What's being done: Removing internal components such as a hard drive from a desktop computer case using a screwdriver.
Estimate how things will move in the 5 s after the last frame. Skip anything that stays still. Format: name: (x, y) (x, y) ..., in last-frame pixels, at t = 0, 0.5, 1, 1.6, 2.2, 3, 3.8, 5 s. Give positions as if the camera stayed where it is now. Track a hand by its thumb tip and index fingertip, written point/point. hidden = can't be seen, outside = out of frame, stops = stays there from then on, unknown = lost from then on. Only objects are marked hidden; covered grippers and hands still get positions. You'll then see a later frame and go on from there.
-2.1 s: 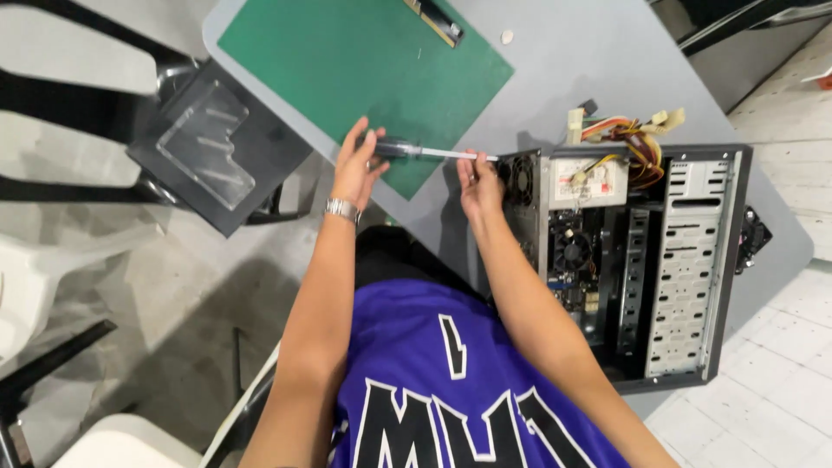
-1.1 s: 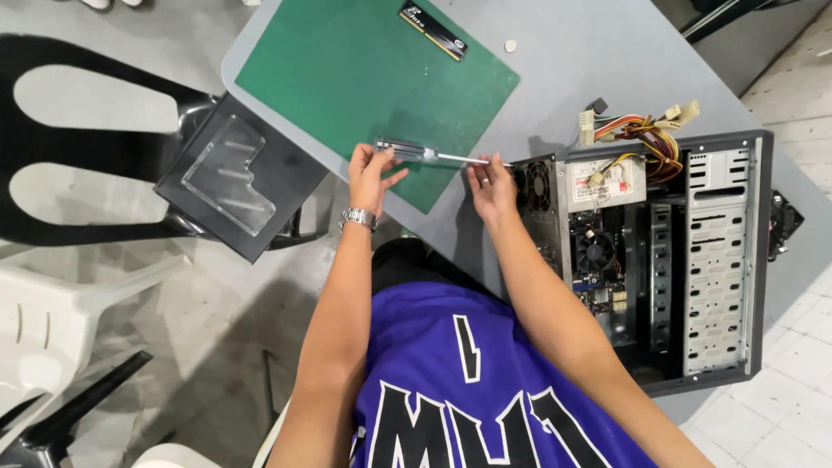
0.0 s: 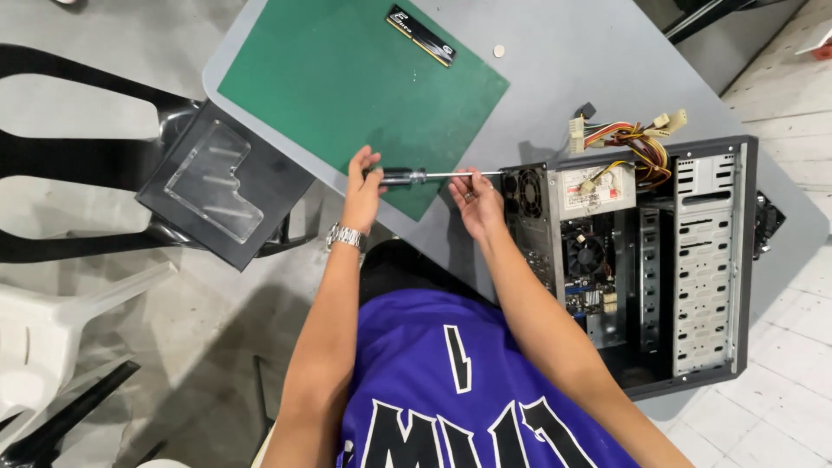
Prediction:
black-handled screwdriver: (425, 175) (423, 180) (423, 174) (420, 170) (410, 170) (384, 166) (378, 161) (378, 161)
left hand: (376, 171)/(367, 151) (383, 182)/(364, 160) (381, 155)/(375, 166) (392, 167)/(382, 150) (370, 148)/(370, 152) (358, 97)/(350, 101) (351, 90)/(336, 80) (359, 92)/(338, 67)
right hand: (475, 171)/(469, 168) (484, 164)/(483, 161) (491, 155)/(481, 169) (490, 157)/(483, 163) (507, 167)/(496, 170) (506, 171)/(502, 173) (501, 182)/(498, 182) (500, 180)/(496, 181)

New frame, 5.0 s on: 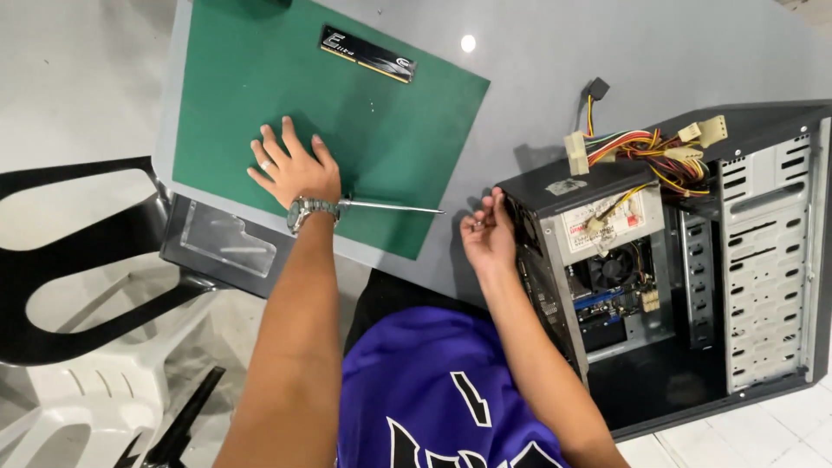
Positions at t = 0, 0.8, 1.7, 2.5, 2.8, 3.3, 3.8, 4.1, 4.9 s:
black-handled screwdriver: (358, 203) (418, 232) (410, 229) (404, 217) (409, 217) (368, 197) (354, 163) (345, 154) (345, 154)
left hand: (316, 141)/(285, 123) (409, 249)/(398, 230) (384, 253)/(362, 217) (347, 219)/(344, 204) (349, 217)/(364, 223) (314, 201)/(325, 206) (298, 151)/(285, 143) (298, 139)/(252, 130) (308, 138)/(258, 128)
right hand: (498, 194)/(494, 193) (467, 199)/(453, 198) (471, 191)/(454, 192) (524, 274)/(516, 266) (501, 198)/(491, 192) (484, 173)/(480, 170) (457, 150)/(466, 138) (439, 142)/(445, 137) outside

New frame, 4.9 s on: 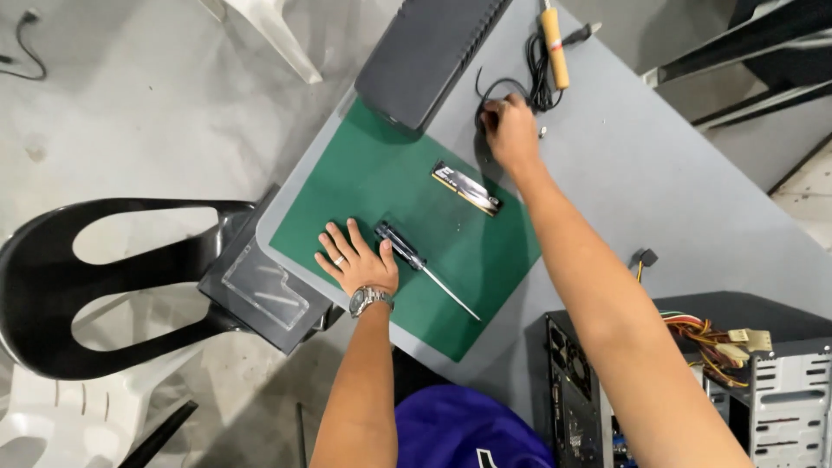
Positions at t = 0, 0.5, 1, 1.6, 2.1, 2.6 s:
right hand: (482, 116)/(485, 111) (514, 147)/(523, 125) (499, 118)/(491, 86) (505, 68)/(496, 67) (511, 66)/(511, 64) (475, 31)/(494, 23)

